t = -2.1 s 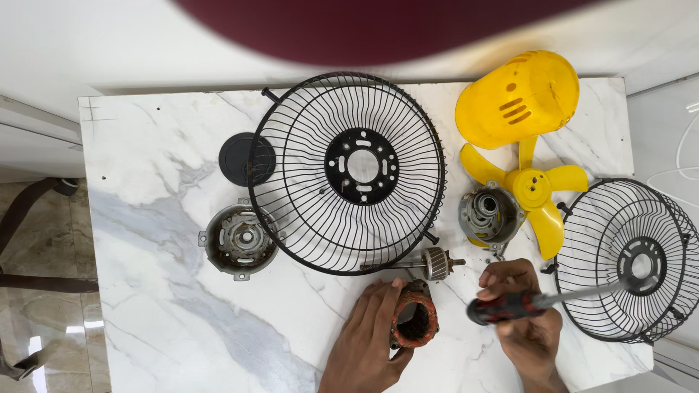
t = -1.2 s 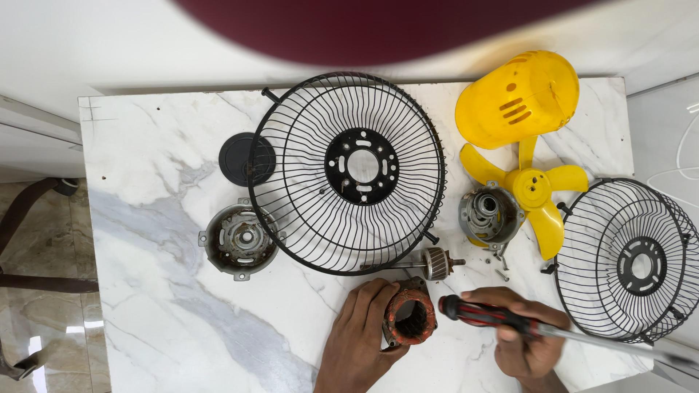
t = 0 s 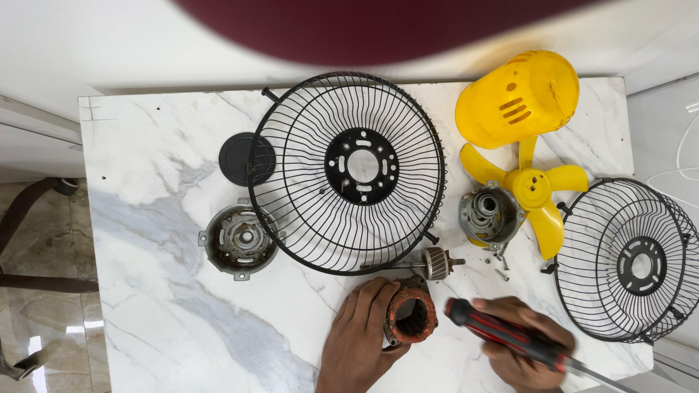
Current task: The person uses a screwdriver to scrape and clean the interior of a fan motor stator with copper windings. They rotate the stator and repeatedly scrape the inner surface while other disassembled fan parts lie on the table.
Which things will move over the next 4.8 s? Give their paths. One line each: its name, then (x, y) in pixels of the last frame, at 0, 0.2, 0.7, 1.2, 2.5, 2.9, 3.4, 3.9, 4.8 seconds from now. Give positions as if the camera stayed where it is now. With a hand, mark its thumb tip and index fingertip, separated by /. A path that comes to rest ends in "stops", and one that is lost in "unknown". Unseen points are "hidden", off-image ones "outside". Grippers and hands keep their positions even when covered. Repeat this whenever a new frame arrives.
motor stator with copper windings: (410, 312) (410, 312) (409, 312) (409, 310) (398, 326) (392, 326) (386, 323) stops
red and black screwdriver: (541, 351) (489, 343) (461, 369) (426, 330) (501, 348) (482, 334) (478, 324) (458, 315) (450, 301)
left hand: (410, 348)/(391, 284) (408, 345)/(390, 284) (409, 344)/(390, 283) (414, 343)/(391, 285) (414, 361)/(388, 308) (402, 356)/(389, 296) (397, 354)/(382, 294) stops
right hand: (481, 338)/(526, 304) (440, 335)/(465, 305) (434, 363)/(452, 323) (466, 328)/(476, 312) (461, 330)/(481, 310) (442, 326)/(457, 306) (456, 326)/(470, 304) (444, 324)/(451, 300) (437, 313)/(444, 287)

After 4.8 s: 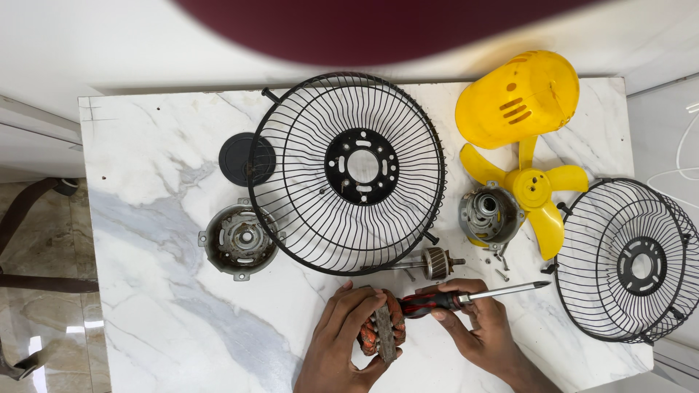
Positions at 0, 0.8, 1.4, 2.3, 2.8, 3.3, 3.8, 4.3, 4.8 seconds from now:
motor stator with copper windings: (383, 326) (387, 331) (382, 327) (398, 330) (395, 329) stops
red and black screwdriver: (450, 300) (503, 322) (504, 319) (507, 347) (509, 338) (507, 347) (497, 363) (524, 360) (484, 365)
left hand: (397, 355)/(381, 295) (409, 360)/(369, 299) (394, 349)/(375, 300) (414, 364)/(404, 302) (408, 360)/(396, 298) stops
right hand: (437, 312)/(444, 287) (493, 325)/(506, 304) (496, 321)/(507, 300) (490, 354)/(498, 320) (473, 359)/(505, 301) (467, 357)/(482, 322) (463, 367)/(472, 341) (486, 347)/(494, 320) (440, 356)/(463, 325)

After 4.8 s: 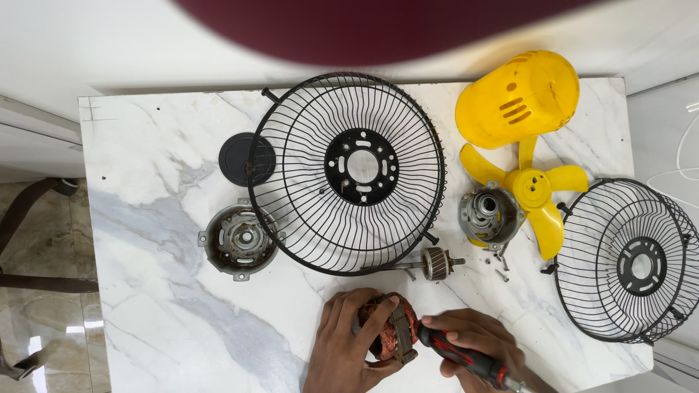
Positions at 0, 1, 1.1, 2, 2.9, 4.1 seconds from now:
motor stator with copper windings: (392, 327) (395, 316) (395, 320) (371, 315) (384, 310) (379, 313)
red and black screwdriver: (484, 366) (521, 363) (508, 364) (491, 342) (541, 348) (522, 357)
left hand: (405, 360)/(393, 297) (404, 351)/(412, 323) (404, 354)/(413, 330) (389, 339)/(347, 292) (384, 343)/(367, 286) (374, 341)/(366, 284)
right hand: (440, 357)/(463, 326) (482, 353)/(495, 329) (475, 350)/(494, 330) (446, 336)/(460, 310) (494, 338)/(525, 320) (472, 347)/(497, 328)

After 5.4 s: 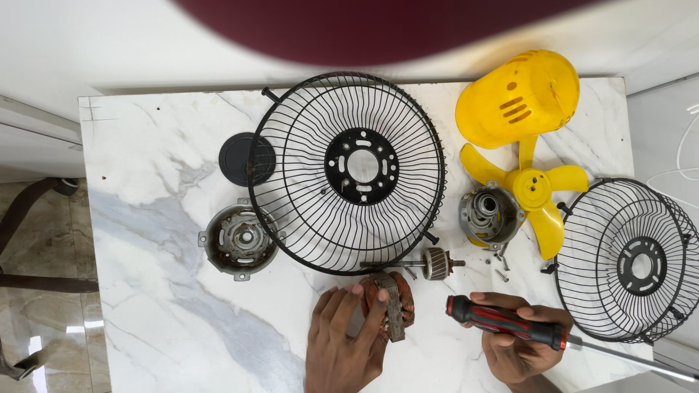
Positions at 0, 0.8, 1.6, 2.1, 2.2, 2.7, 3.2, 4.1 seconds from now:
motor stator with copper windings: (389, 306) (375, 300) (369, 320) (371, 322) (370, 321) (364, 312) (343, 312) (332, 315)
red and black screwdriver: (542, 333) (526, 344) (528, 337) (535, 333) (531, 333) (473, 313) (419, 307) (427, 303)
left hand: (383, 326)/(383, 293) (391, 334)/(398, 311) (377, 335)/(375, 313) (383, 349)/(352, 291) (380, 349)/(348, 290) (378, 335)/(349, 296) (355, 338)/(334, 307) (347, 332)/(310, 295)
right hand: (508, 340)/(529, 312) (485, 339)/(508, 318) (488, 330)/(512, 308) (494, 325)/(517, 306) (491, 325)/(514, 305) (442, 322)/(458, 297) (430, 317)/(434, 299) (444, 317)/(445, 297)

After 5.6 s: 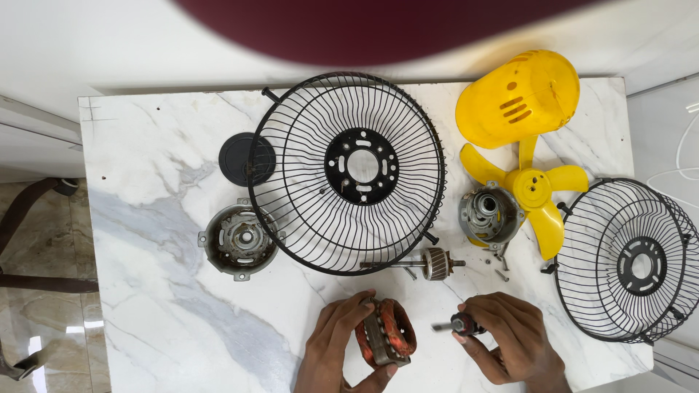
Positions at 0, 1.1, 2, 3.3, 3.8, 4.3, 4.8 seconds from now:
motor stator with copper windings: (384, 333) (407, 324) (411, 323) (408, 322) (415, 312) stops
red and black screwdriver: (463, 324) (505, 364) (483, 355) (519, 343) (486, 369) (432, 369) (424, 374)
left hand: (393, 363)/(369, 301) (404, 353)/(391, 293) (406, 354)/(398, 292) (419, 350)/(389, 298) (412, 341)/(386, 288) (421, 345)/(387, 288) (417, 338)/(386, 287)
right hand: (457, 329)/(469, 310) (482, 354)/(499, 328) (450, 347)/(473, 317) (478, 333)/(509, 316) (456, 368)/(473, 327) (420, 369)/(425, 339) (422, 389)/(426, 368)

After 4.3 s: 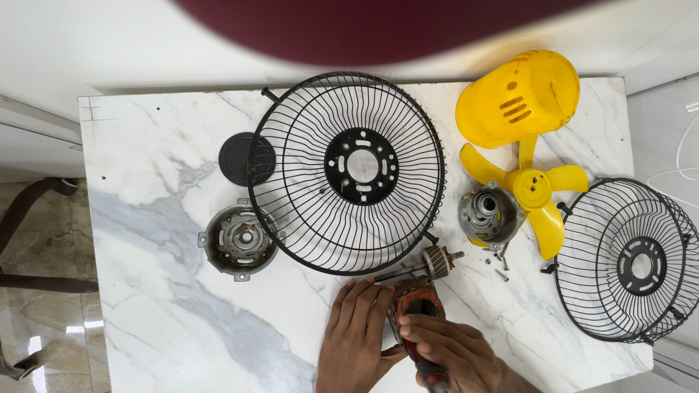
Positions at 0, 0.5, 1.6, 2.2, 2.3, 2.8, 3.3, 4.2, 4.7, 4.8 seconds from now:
red and black screwdriver: (431, 369) (424, 374) (363, 363) (366, 383) (371, 386) (397, 389) (429, 387) (485, 384) (471, 367) (453, 379)
left hand: (421, 345)/(386, 288) (416, 338)/(386, 287) (379, 357)/(365, 337) (406, 368)/(383, 373) (410, 373)/(385, 379) (446, 391)/(402, 381) (446, 375)/(414, 376) (497, 379)/(480, 380) (484, 353)/(466, 356) (475, 355)/(461, 356)
right hand: (420, 369)/(425, 339) (421, 390)/(426, 368) (427, 340)/(430, 274) (439, 333)/(443, 279) (438, 333)/(443, 279) (438, 332)/(444, 280) (439, 328)/(444, 280) (455, 315)/(440, 276) (451, 321)/(438, 279) (442, 338)/(440, 281)

